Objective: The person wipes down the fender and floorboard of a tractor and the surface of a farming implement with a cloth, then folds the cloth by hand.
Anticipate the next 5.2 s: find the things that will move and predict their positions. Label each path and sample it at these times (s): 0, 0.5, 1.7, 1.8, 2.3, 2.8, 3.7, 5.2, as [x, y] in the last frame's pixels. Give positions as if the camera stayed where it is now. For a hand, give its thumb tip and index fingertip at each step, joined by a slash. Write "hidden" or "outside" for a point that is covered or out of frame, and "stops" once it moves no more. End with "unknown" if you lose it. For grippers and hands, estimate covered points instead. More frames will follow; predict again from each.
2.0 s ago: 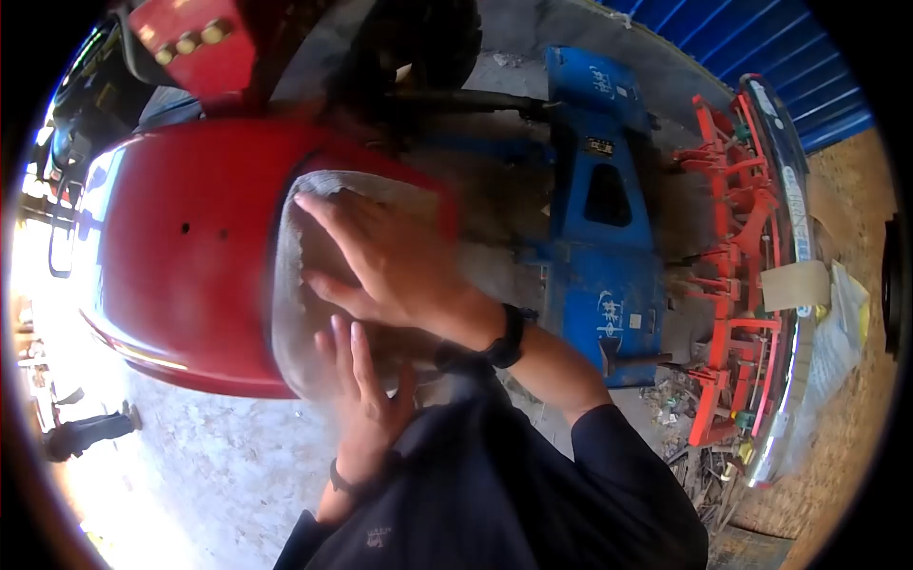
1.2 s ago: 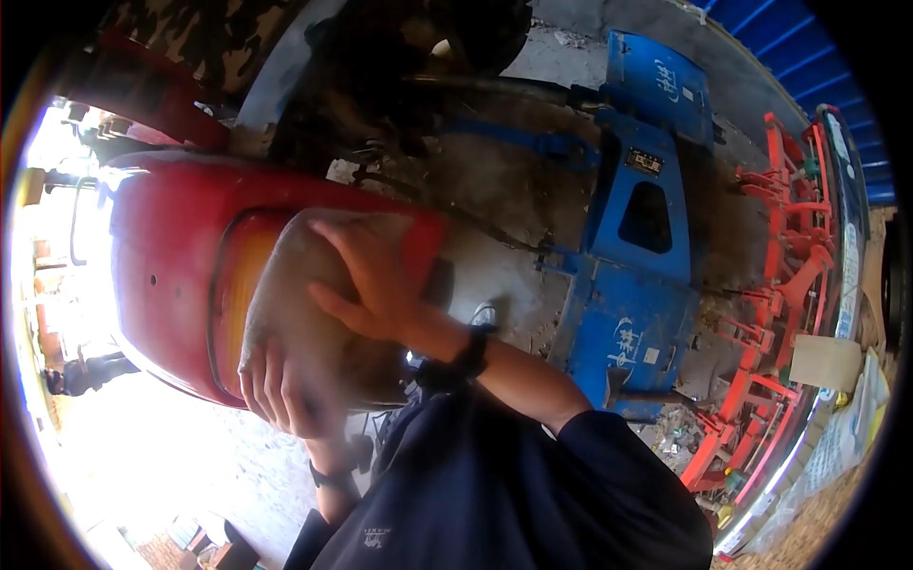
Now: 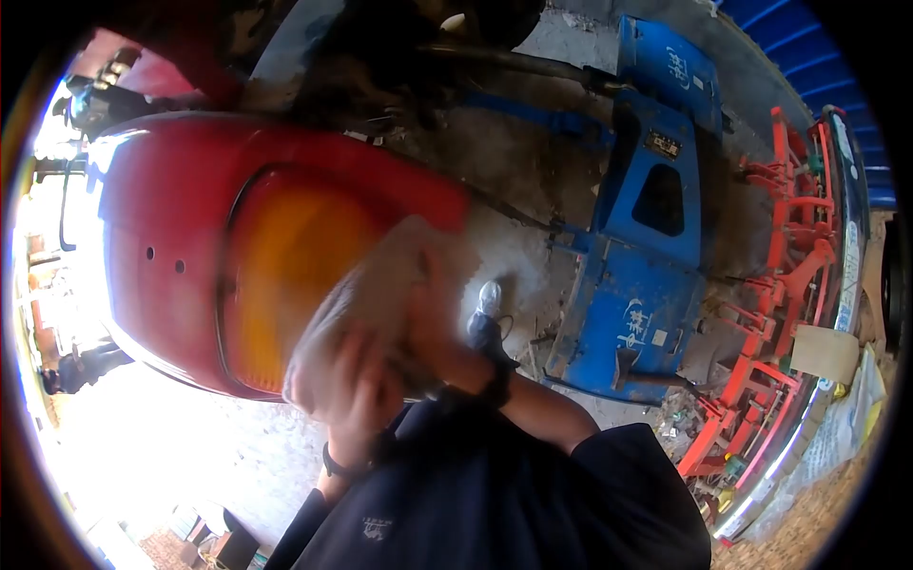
light grey cloth: [368, 311] [393, 368] [238, 392] [261, 400] [243, 393] [104, 314] [98, 325] [84, 277]
left hand: [371, 363]/[378, 337] [353, 440]/[362, 415] [267, 438]/[230, 422] [277, 444]/[247, 432] [255, 452]/[219, 433] [119, 347]/[95, 324] [125, 371]/[96, 335] [87, 314]/[76, 292]
right hand: [410, 285]/[423, 244] [405, 346]/[423, 320] [230, 385]/[231, 367] [249, 380]/[256, 363] [245, 377]/[252, 343] [110, 335]/[110, 314] unknown

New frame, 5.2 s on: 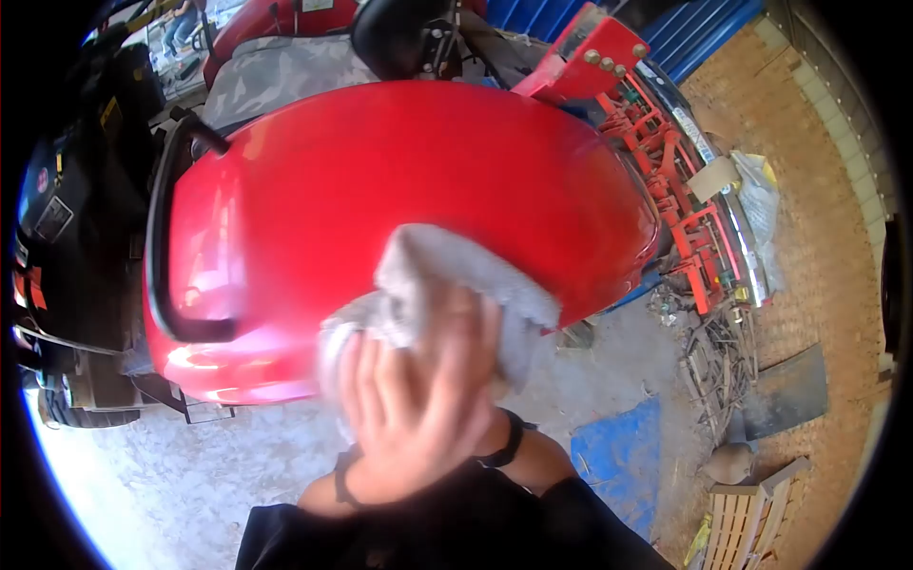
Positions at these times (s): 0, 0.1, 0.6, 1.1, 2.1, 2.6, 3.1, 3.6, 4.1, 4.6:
light grey cloth: [428, 299] [357, 316] [290, 347] [377, 293] [638, 248] [587, 250] [307, 313] [293, 318] [309, 297] [558, 223]
left hand: [465, 382]/[455, 317] [390, 411]/[343, 352] [321, 431]/[264, 371] [434, 390]/[363, 304] [682, 267]/[679, 239] [653, 286]/[650, 244] [327, 382]/[290, 320] [319, 402]/[245, 358] [371, 359]/[330, 310] [611, 284]/[620, 244]
right hand: [406, 366]/[426, 310] [322, 394]/[325, 340] [235, 407]/[222, 353] [314, 394]/[299, 329] [666, 254]/[674, 229] [604, 250]/[615, 206] [252, 331]/[255, 285] [245, 302]/[228, 263] [272, 264]/[270, 196] [559, 196]/[568, 144]

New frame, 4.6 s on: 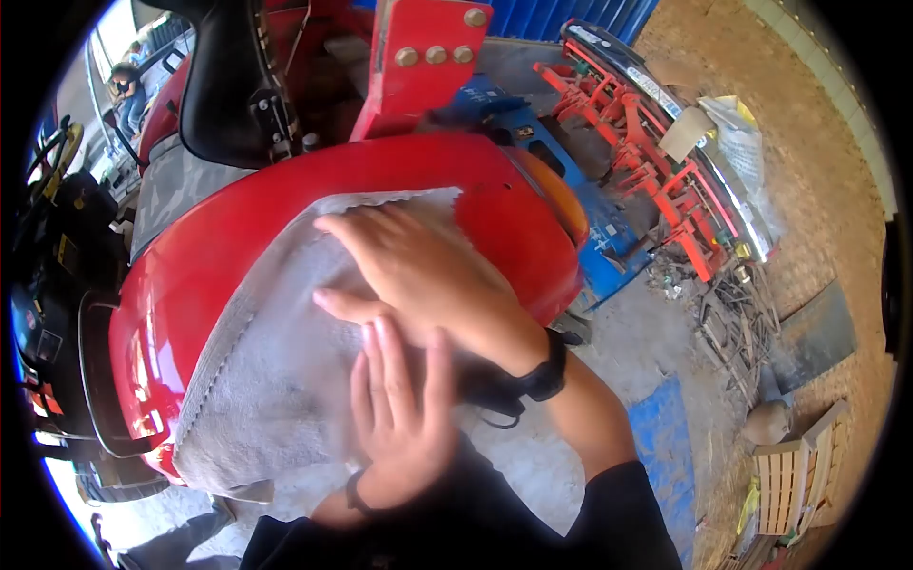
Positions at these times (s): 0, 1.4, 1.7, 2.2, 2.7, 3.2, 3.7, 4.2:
light grey cloth: [314, 335] [288, 358] [191, 413] [171, 402] [171, 375] [362, 272] [401, 281] [346, 356]
left hand: [426, 379]/[424, 328] [364, 465]/[327, 425] [252, 485]/[204, 461] [220, 486]/[172, 458] [213, 468]/[167, 433] [464, 339]/[449, 286] [536, 326]/[519, 273] [390, 498]/[370, 439]
right hand: [322, 294]/[333, 215] [259, 275]/[276, 195] [147, 373]/[135, 309] [129, 363]/[120, 313] [138, 325]/[142, 255] [417, 168]/[425, 131] [460, 164]/[462, 128] [435, 252]/[454, 193]

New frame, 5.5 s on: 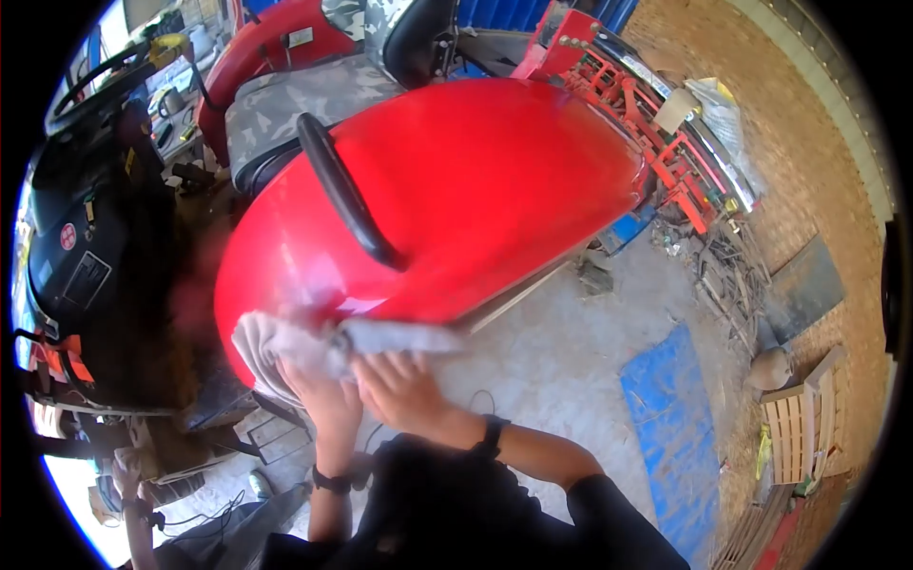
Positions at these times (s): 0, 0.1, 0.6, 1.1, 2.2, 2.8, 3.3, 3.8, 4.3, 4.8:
light grey cloth: [328, 349] [304, 374] [308, 365] [313, 323] [299, 266] [297, 250] [282, 284] [267, 357] [276, 331] [254, 327]
left hand: [343, 371]/[311, 342] [331, 381]/[314, 359] [295, 373]/[285, 348] [370, 319]/[381, 273] [307, 189]/[304, 176] [331, 152]/[312, 159] [268, 227]/[271, 217] [243, 331]/[244, 316] [291, 346]/[291, 310] [241, 305]/[232, 276]
right hand: [365, 384]/[362, 347] [346, 408]/[330, 382] [331, 402]/[321, 355] [371, 357]/[408, 322] [296, 300]/[335, 244] [297, 258]/[328, 200] [271, 325]/[280, 277] [276, 405]/[260, 371] [306, 358]/[330, 310] [257, 378]/[250, 341]

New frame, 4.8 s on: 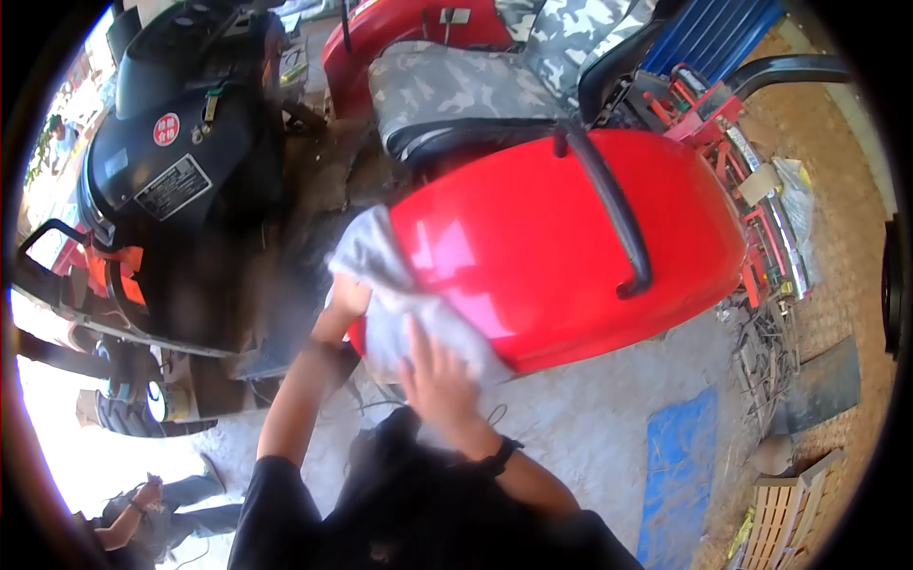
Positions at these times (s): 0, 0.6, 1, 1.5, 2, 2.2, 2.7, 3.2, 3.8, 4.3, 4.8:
light grey cloth: [407, 302] [481, 337] [528, 345] [522, 348] [544, 352] [574, 344] [670, 304] [710, 277] [714, 283] [725, 281] [726, 276]
left hand: [384, 273]/[375, 238] [429, 357]/[423, 332] [478, 391]/[482, 361] [511, 398]/[493, 376] [553, 371]/[540, 348] [565, 371]/[551, 349] [630, 344]/[616, 328] [718, 295]/[707, 285] [727, 298]/[731, 285] unknown
right hand: [408, 359]/[419, 320] [508, 357]/[541, 322] [567, 354]/[596, 327] [541, 361]/[561, 334] [565, 360]/[562, 345] [608, 345]/[610, 332] [708, 304]/[722, 292] [706, 283]/[713, 270] [705, 284]/[712, 272] [723, 281]/[733, 259] [728, 281]/[733, 258]

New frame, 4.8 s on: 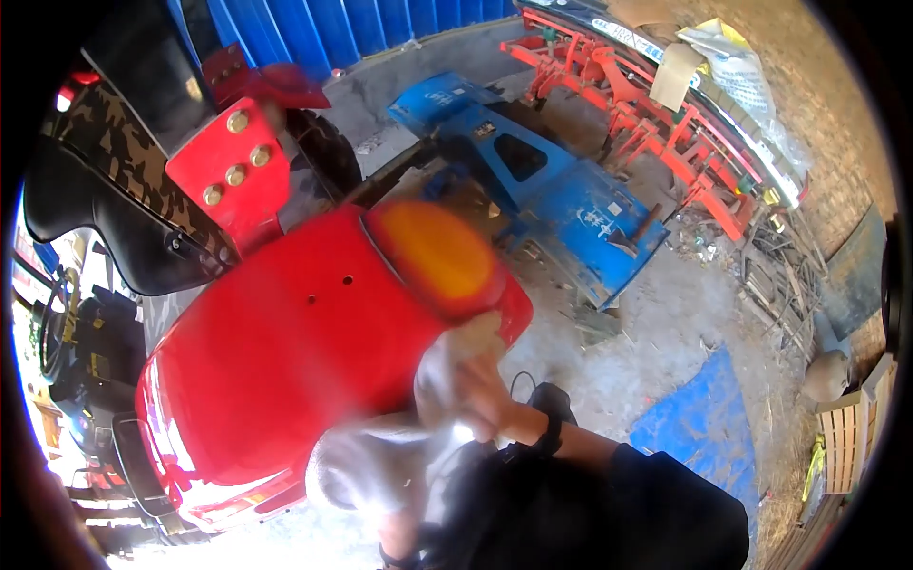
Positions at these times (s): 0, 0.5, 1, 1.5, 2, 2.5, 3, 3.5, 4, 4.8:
light grey cloth: [407, 425] [476, 327] [470, 267] [455, 280] [391, 359] [379, 373] [283, 485] [265, 520] [190, 496] [148, 504]
right hand: [453, 409]/[441, 371] [508, 291]/[497, 266] [439, 205]/[426, 206] [426, 257]/[397, 242] [431, 289]/[408, 262] [362, 336]/[336, 306] [338, 442]/[319, 408] [323, 509]/[329, 490] [170, 485]/[180, 460] [166, 518]/[155, 513]

